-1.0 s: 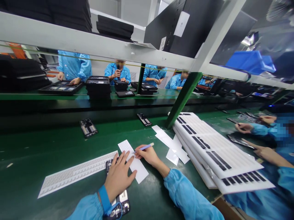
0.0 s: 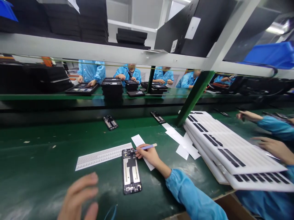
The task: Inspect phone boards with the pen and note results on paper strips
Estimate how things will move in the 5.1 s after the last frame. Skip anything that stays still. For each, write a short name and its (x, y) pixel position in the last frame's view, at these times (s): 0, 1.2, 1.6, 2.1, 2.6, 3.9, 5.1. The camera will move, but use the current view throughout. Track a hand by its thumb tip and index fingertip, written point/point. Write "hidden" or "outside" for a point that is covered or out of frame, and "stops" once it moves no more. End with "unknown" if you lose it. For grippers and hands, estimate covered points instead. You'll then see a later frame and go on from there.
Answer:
blue pen-like tool: (147, 147) (140, 150) (144, 148) (115, 145) (111, 147) (150, 181) (149, 181)
left hand: (89, 197)/(92, 190) (125, 169)/(126, 154) (125, 168)/(127, 156) (89, 154)/(94, 146) (93, 156)/(98, 149) (122, 197)/(128, 190) (122, 197)/(131, 190)
right hand: (137, 147)/(137, 149) (130, 152)/(131, 154) (134, 147)/(135, 151) (103, 150)/(106, 152) (99, 152)/(102, 153) (137, 182)/(137, 182) (136, 183)/(136, 184)

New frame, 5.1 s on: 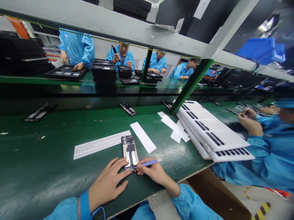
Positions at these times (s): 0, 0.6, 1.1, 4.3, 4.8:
blue pen-like tool: (149, 163) (148, 163) (148, 164) hidden (149, 127)

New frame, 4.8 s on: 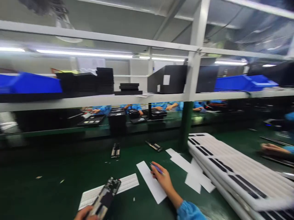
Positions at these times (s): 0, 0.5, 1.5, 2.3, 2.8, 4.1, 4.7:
blue pen-like tool: (157, 169) (157, 173) (166, 173) (161, 168) (161, 168) (141, 183) (138, 188)
black phone frame with board: hidden outside outside (128, 219) stops
right hand: (152, 165)/(151, 162) (150, 171)/(149, 168) (157, 175)/(158, 177) (154, 172)/(153, 172) (153, 172)/(153, 172) (129, 187)/(131, 188) (128, 194)/(128, 193)

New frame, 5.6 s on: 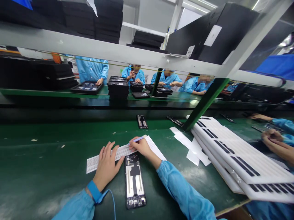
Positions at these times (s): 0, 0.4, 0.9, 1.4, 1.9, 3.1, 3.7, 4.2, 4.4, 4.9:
blue pen-like tool: (138, 139) (119, 146) (118, 148) (119, 147) (120, 147) (158, 195) stops
left hand: (122, 157)/(119, 148) (100, 158)/(102, 148) (101, 161)/(105, 153) (101, 161)/(106, 154) (100, 161)/(105, 154) (122, 213)/(132, 206) (124, 216)/(135, 205) (124, 219)/(138, 206) (121, 214)/(138, 202) (123, 217)/(134, 204)
right hand: (130, 142)/(131, 143) (112, 153)/(110, 153) (109, 155)/(109, 154) (107, 154)/(109, 154) (108, 151)/(110, 151) (144, 197)/(144, 197) stops

